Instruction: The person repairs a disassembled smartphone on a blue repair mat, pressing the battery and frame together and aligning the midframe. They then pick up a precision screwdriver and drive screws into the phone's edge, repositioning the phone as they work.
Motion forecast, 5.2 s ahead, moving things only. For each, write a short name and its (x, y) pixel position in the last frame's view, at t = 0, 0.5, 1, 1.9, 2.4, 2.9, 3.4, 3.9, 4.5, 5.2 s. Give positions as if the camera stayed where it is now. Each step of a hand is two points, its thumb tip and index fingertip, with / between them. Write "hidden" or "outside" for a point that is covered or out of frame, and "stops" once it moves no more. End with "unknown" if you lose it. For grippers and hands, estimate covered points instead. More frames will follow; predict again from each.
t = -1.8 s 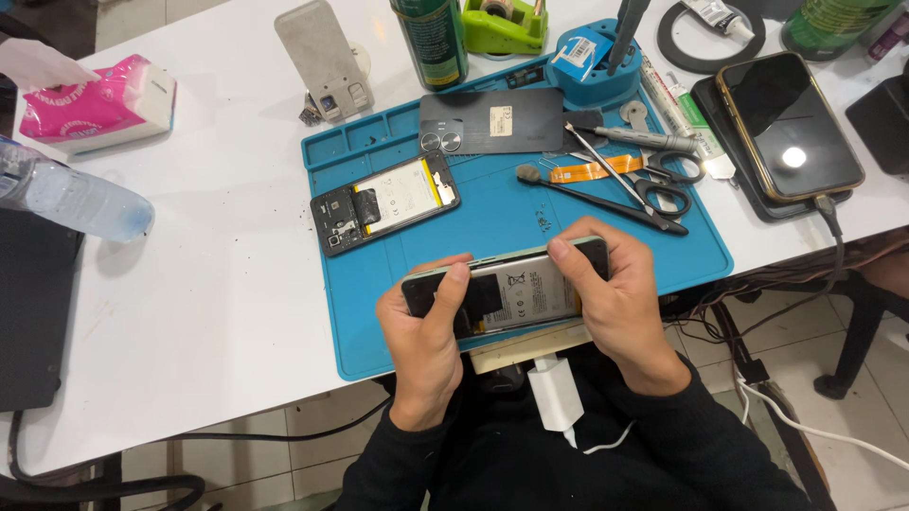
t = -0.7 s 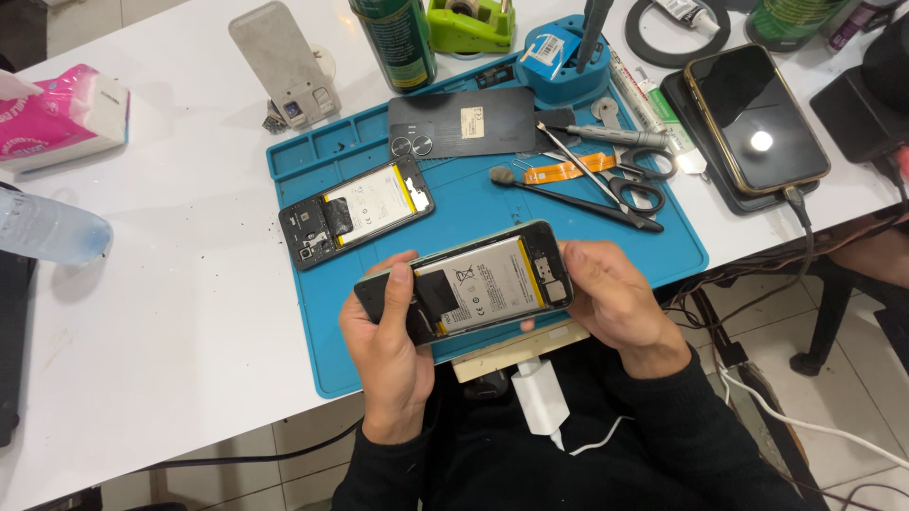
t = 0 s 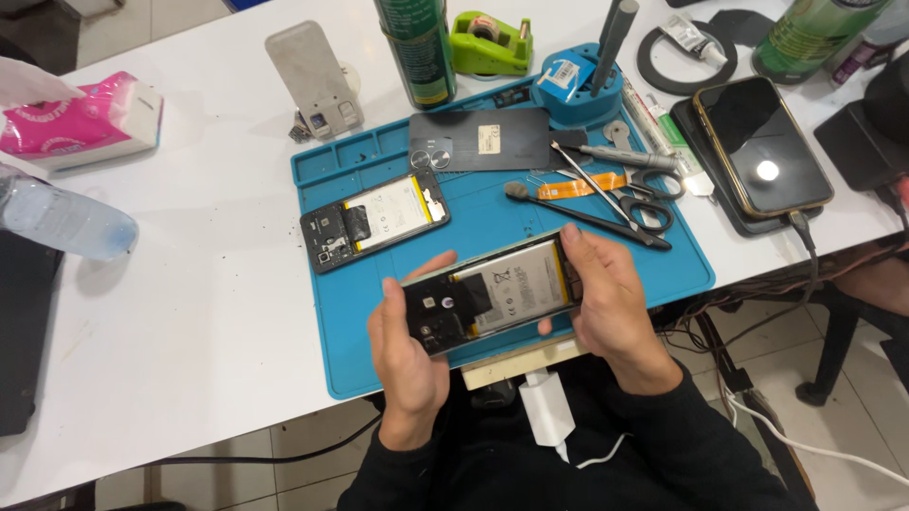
opened smartphone with pale green frame: (490, 294) (500, 298) (509, 303) (472, 261) (469, 274) (467, 307) (456, 310) (462, 304) (467, 293) (454, 318)
left hand: (383, 282)/(448, 259) (450, 296)/(462, 283) (444, 309)/(460, 297) (459, 308)/(420, 262) (485, 331)/(410, 276) (445, 330)/(427, 312) (438, 319)/(425, 300) (433, 309)/(410, 279) (417, 309)/(370, 244) (408, 354)/(385, 357)
right hand: (573, 230)/(532, 256) (554, 265)/(553, 285) (554, 271)/(572, 294) (513, 290)/(516, 217) (518, 288)/(514, 214) (501, 307)/(546, 254) (516, 302)/(487, 281) (524, 289)/(517, 272) (525, 275)/(522, 229) (527, 326)/(525, 325)

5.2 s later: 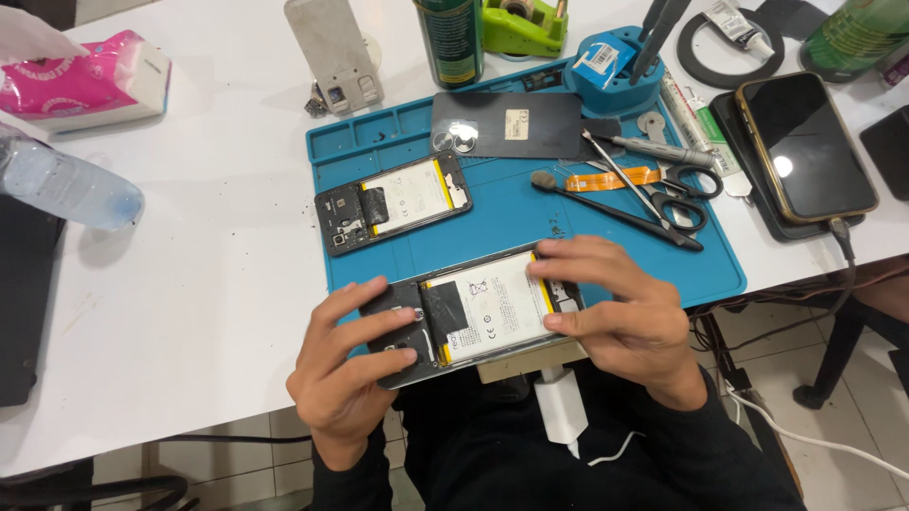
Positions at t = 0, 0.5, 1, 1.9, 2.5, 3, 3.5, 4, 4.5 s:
gray precision screwdriver: (663, 152) (663, 152) (663, 152) (663, 152) (660, 155) (673, 137) (670, 224) (639, 239) (597, 254)
left hand: (427, 347)/(405, 349) (430, 336)/(400, 330) (380, 342)/(402, 310) (422, 360)/(418, 292) (547, 221)/(546, 207) (559, 226)/(545, 213) (536, 237)/(533, 228) (506, 251)/(505, 246) (499, 218)/(511, 239)
right hand: (553, 324)/(552, 324) (562, 324)/(553, 318) (523, 315)/(532, 311) (569, 291)/(566, 278) (672, 160)/(676, 147) (679, 146)/(691, 137) (673, 230)/(697, 207) (619, 242)/(630, 221) (594, 252)/(608, 226)

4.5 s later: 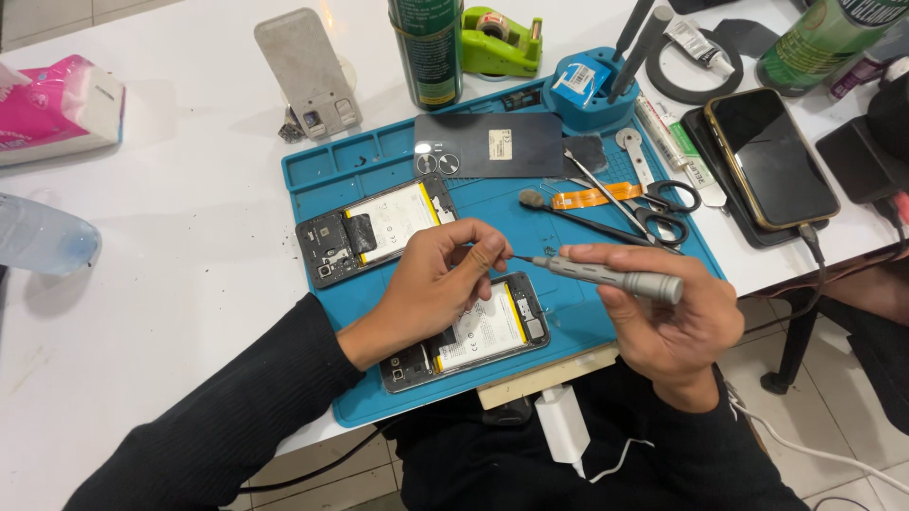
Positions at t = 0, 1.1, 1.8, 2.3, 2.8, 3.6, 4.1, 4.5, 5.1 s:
gray precision screwdriver: (608, 277) (575, 249) (543, 258) (541, 256) (571, 251) (661, 225) (635, 256) (624, 264) (621, 263)
left hand: (499, 242)/(510, 261) (526, 322)/(525, 278) (525, 322)/(523, 269) (529, 321)/(521, 254) (514, 263)/(525, 241) (535, 252)/(518, 248) (516, 252)/(524, 266) stops
right hand: (603, 275)/(616, 248) (566, 264)/(609, 218) (544, 282)/(558, 227) (546, 282)/(555, 228) (570, 266)/(609, 224) (648, 231)/(715, 201) (627, 260)/(705, 248) (611, 267)/(689, 261) (606, 269)/(683, 262)

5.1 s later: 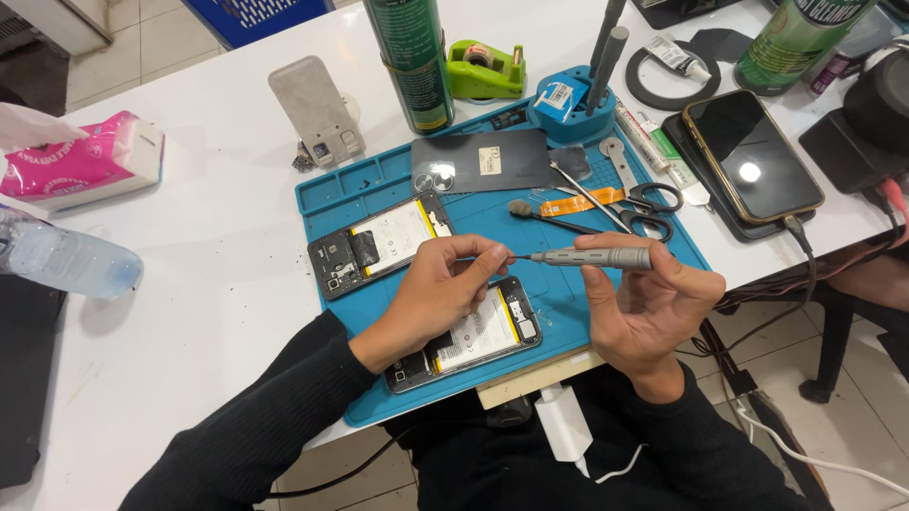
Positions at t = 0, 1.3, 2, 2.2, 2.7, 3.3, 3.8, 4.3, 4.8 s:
gray precision screwdriver: (592, 257) (571, 317) (559, 327) (563, 330) (559, 336) (556, 342) (557, 335) (607, 285) (593, 281)
left hand: (503, 251)/(514, 266) (531, 374)/(537, 342) (511, 333)/(530, 284) (506, 271)/(514, 248) (537, 249)/(533, 243) (535, 235)/(521, 231) (505, 276)/(519, 283) (504, 270)/(511, 293) (504, 271)/(513, 294)
right hand: (586, 265)/(651, 252) (569, 335)/(589, 291) (562, 361)/(573, 315) (555, 359)/(575, 316) (560, 361)/(572, 326) (560, 364)/(569, 332) (553, 357)/(575, 314) (596, 286)/(663, 270) (584, 284)/(645, 263)

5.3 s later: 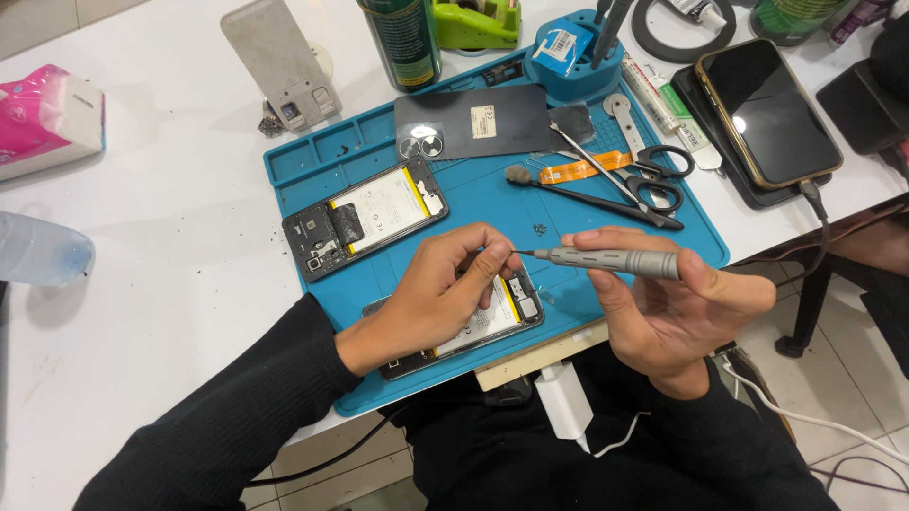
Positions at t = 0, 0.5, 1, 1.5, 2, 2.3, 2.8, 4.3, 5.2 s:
gray precision screwdriver: (608, 260) (611, 261) (591, 270) (572, 279) (564, 282) (546, 286) (550, 283) (600, 252) (632, 250)
left hand: (507, 248)/(515, 272) (513, 254)/(521, 270) (537, 326)/(543, 295) (538, 330)/(536, 292) (542, 331)/(537, 289) (543, 330)/(535, 288) (544, 333)/(532, 289) (537, 232)/(524, 221) (494, 230)/(504, 241)
right hand: (599, 264)/(676, 247) (600, 266)/(679, 245) (586, 295)/(628, 245) (568, 301)/(593, 264) (566, 305)/(586, 264) (539, 309)/(553, 265) (553, 313)/(559, 269) (589, 274)/(636, 225) (614, 254)/(718, 237)

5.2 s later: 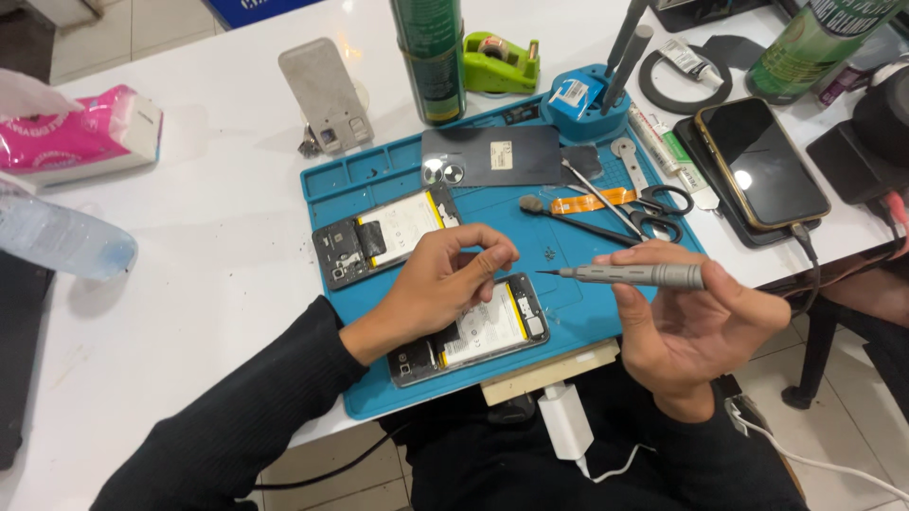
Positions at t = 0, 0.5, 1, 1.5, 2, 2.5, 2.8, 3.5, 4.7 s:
gray precision screwdriver: (632, 274) (603, 264) (602, 263) (549, 268) (535, 271) (533, 270) (530, 277) (627, 234) (644, 232)
left hand: (507, 253)/(515, 264) (505, 252)/(516, 269) (515, 275)/(520, 270) (510, 317)/(519, 287) (506, 310)/(518, 279) (504, 306)/(513, 262) (504, 309)/(513, 264) (551, 253)/(553, 244) (550, 242)/(542, 229)
right hand: (616, 279)/(708, 265) (593, 272)/(668, 258) (592, 276)/(662, 253) (550, 288)/(568, 251) (534, 293)/(540, 245) (544, 295)/(542, 248) (536, 298)/(539, 264) (619, 243)/(678, 206) (635, 236)/(697, 205)

